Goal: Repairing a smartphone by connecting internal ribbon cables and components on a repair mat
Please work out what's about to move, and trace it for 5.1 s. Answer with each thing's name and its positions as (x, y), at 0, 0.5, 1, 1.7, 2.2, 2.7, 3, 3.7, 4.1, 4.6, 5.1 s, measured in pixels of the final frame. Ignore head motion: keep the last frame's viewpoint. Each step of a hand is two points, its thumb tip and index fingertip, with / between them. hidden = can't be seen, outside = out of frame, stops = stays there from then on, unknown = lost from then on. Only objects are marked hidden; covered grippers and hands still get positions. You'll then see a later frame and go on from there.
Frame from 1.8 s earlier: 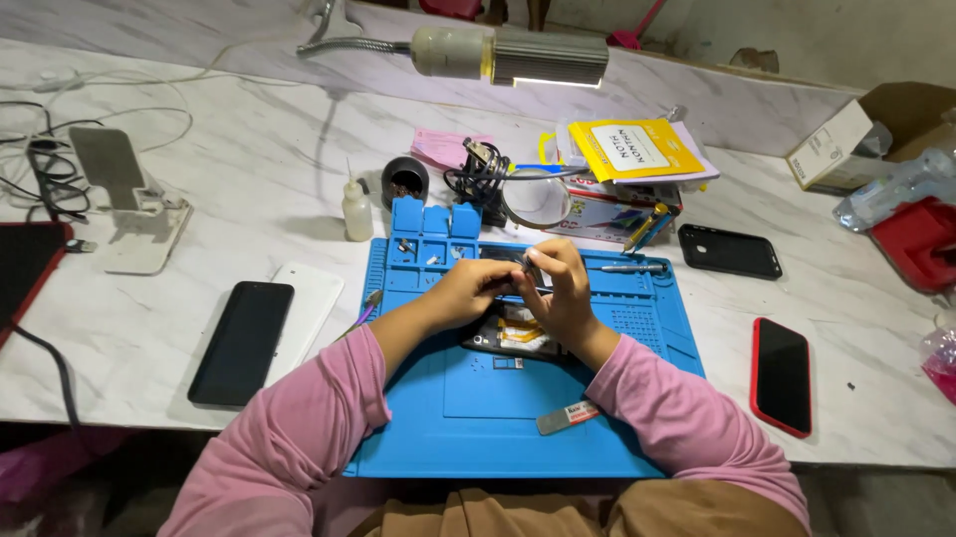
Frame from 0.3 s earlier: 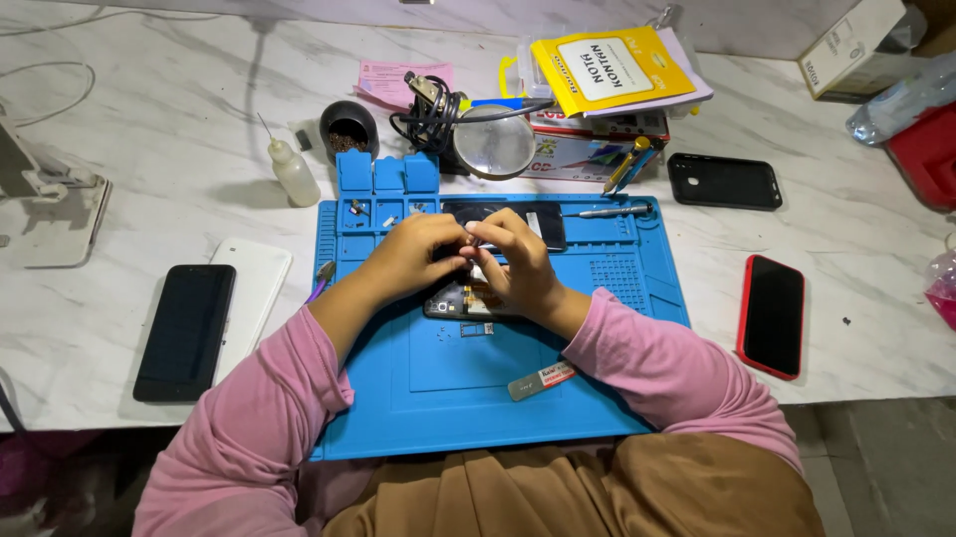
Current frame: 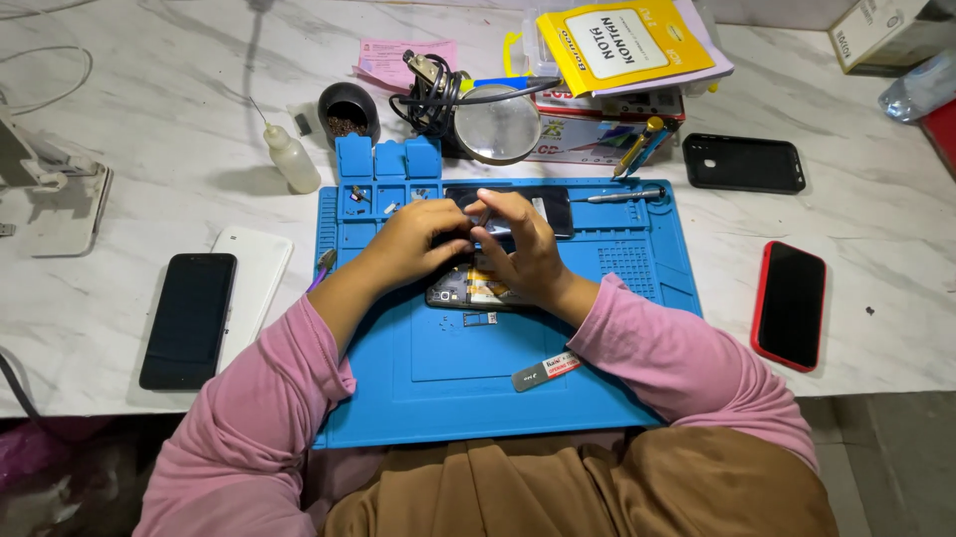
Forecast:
right hand: (474, 230)/(478, 190) (470, 240)/(473, 209) (472, 228)/(482, 189) (469, 237)/(477, 198) (471, 238)/(477, 214) (469, 236)/(478, 202) (464, 244)/(477, 208) (475, 231)/(482, 196) (472, 233)/(489, 184) (476, 231)/(476, 192) (473, 233)/(486, 201)

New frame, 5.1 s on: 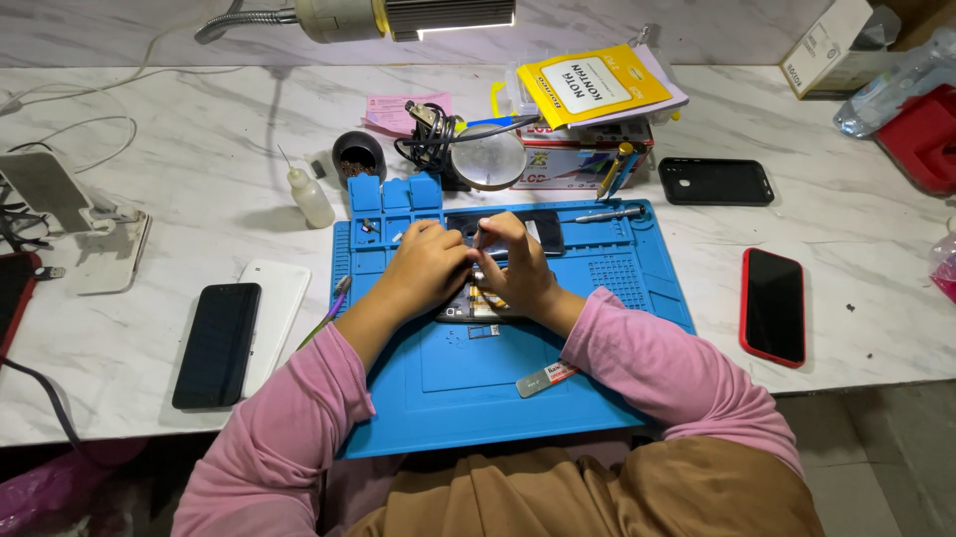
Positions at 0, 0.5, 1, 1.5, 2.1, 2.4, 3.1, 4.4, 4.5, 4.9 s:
right hand: (472, 251)/(482, 221) (472, 251)/(480, 214) (475, 250)/(487, 215) (473, 252)/(485, 214) (470, 255)/(479, 226) (468, 258)/(478, 230) (468, 261)/(477, 238) stops

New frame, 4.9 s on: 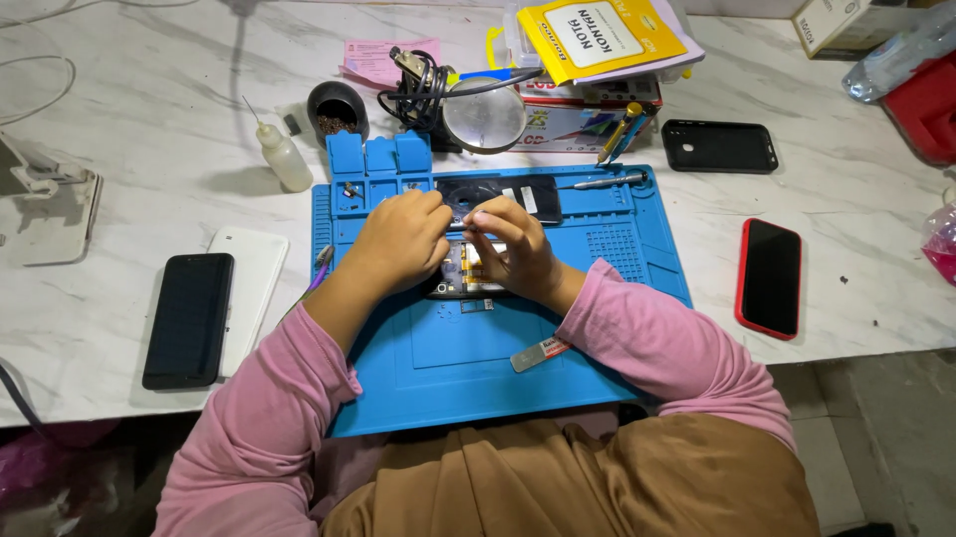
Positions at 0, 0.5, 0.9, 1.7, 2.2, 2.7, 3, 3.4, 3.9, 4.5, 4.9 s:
small gray precision screwdriver: (469, 222) (498, 188) (493, 201) (484, 209) (468, 219) (459, 225) (456, 227) (456, 231) (453, 235) (459, 231) (461, 230)
left hand: (443, 234)/(435, 229) (467, 300)/(460, 299) (448, 248)/(466, 250) (433, 258)/(429, 249) (444, 260)/(435, 244) (447, 250)/(437, 245) (447, 254)/(439, 249) (448, 248)/(445, 248) (448, 248)/(453, 251) (454, 256)/(455, 245) (457, 251)/(455, 238)
right hand: (464, 233)/(470, 214) (486, 201)/(513, 163) (482, 215)/(507, 178) (476, 221)/(499, 180) (463, 231)/(480, 186) (453, 237)/(467, 196) (450, 240)/(459, 202) (445, 243)/(451, 211) (447, 245)/(449, 220) (452, 244)/(461, 223) (454, 239)/(462, 218)

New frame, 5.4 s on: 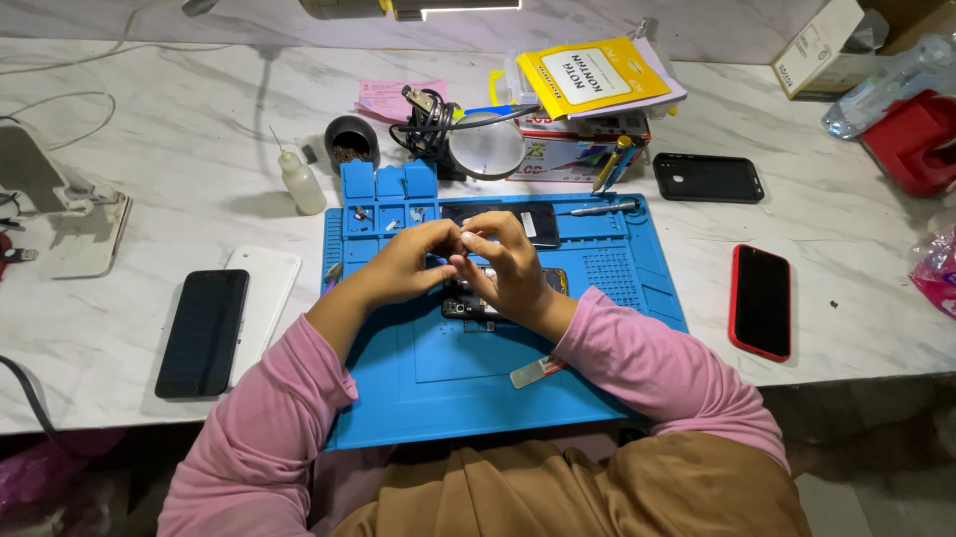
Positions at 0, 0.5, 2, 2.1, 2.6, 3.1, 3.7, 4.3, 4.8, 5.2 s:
small gray precision screwdriver: (462, 251) (459, 247) (443, 267) (443, 266) (445, 259) (445, 249) stops
left hand: (462, 271)/(461, 254) (467, 290)/(449, 255) (445, 287)/(438, 263) (443, 286)/(437, 262) (442, 285)/(439, 262) (442, 283)/(440, 262) (439, 277)/(432, 268) stops
right hand: (456, 258)/(462, 239) (448, 262)/(465, 228) (442, 276)/(438, 249) (448, 268)/(437, 251) (446, 265)/(441, 240) (448, 260)/(442, 230) (453, 257)/(456, 224) (444, 257)/(443, 229) stops

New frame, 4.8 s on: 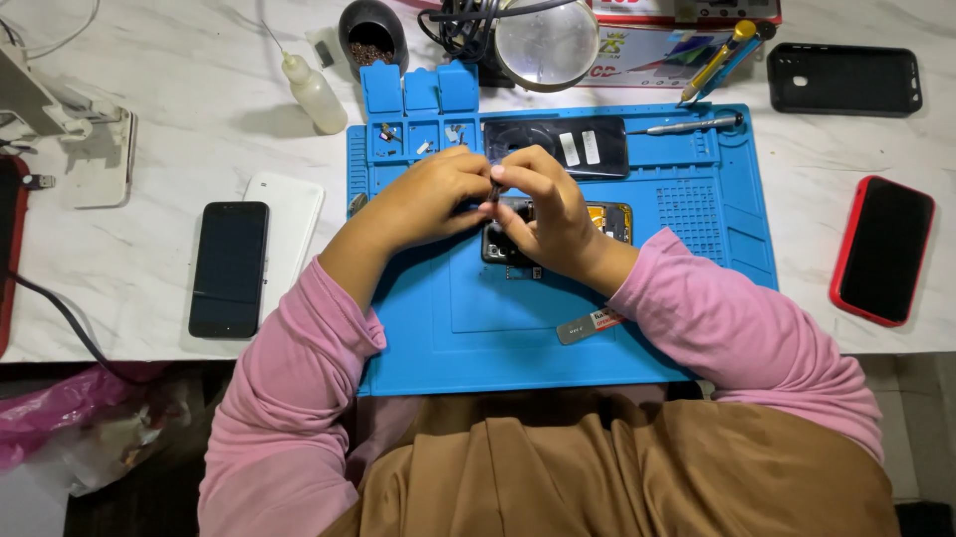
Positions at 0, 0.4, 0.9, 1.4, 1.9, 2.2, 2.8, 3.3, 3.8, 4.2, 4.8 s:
small gray precision screwdriver: (494, 189) (497, 182) (495, 184) (504, 180) (523, 163) stops
left hand: (485, 216)/(479, 208) (487, 218)/(474, 206) (477, 209)/(468, 200) (484, 211)/(479, 207) (486, 204)/(488, 202) (489, 193)/(481, 199) (492, 199)/(478, 202) (485, 182)/(479, 187) (485, 190)/(476, 205) stops
right hand: (488, 198)/(495, 161) (487, 197)/(493, 161) (486, 202)/(484, 155) (494, 194)/(501, 152) (511, 176)/(530, 138) (513, 170)/(534, 129) (513, 169)/(535, 126) (512, 169)/(531, 126) (512, 170)/(533, 127) (510, 171)/(529, 129) (508, 170)/(525, 128)

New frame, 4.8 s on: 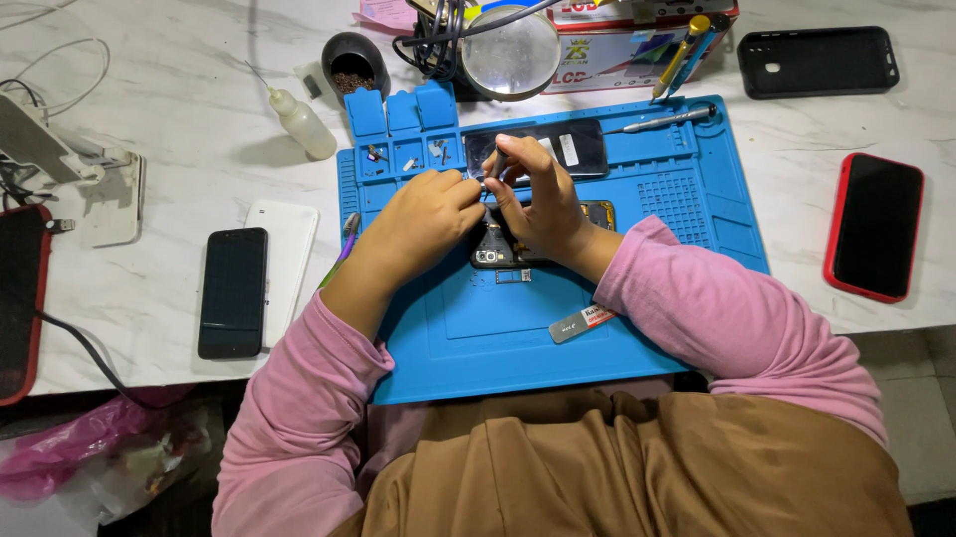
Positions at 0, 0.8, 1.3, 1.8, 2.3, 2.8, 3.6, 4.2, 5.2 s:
small gray precision screwdriver: (497, 163) (496, 167) (493, 168) (486, 168) (486, 168) (482, 167) (478, 170) (468, 170) (460, 191)
left hand: (475, 200)/(467, 213) (486, 263)/(475, 253) (463, 197)/(455, 201) (469, 199)/(468, 195) (473, 191)/(478, 189) (473, 186)/(477, 186) (473, 187)/(473, 190) (472, 193)/(482, 181) (466, 198)/(463, 204)
right hand: (489, 177)/(498, 135) (488, 179)/(498, 138) (487, 181)/(498, 138) (478, 183)/(488, 138) (475, 183)/(489, 140) (468, 183)/(482, 143) (467, 184)/(477, 146) (459, 177)/(468, 154) (463, 189)/(462, 180)

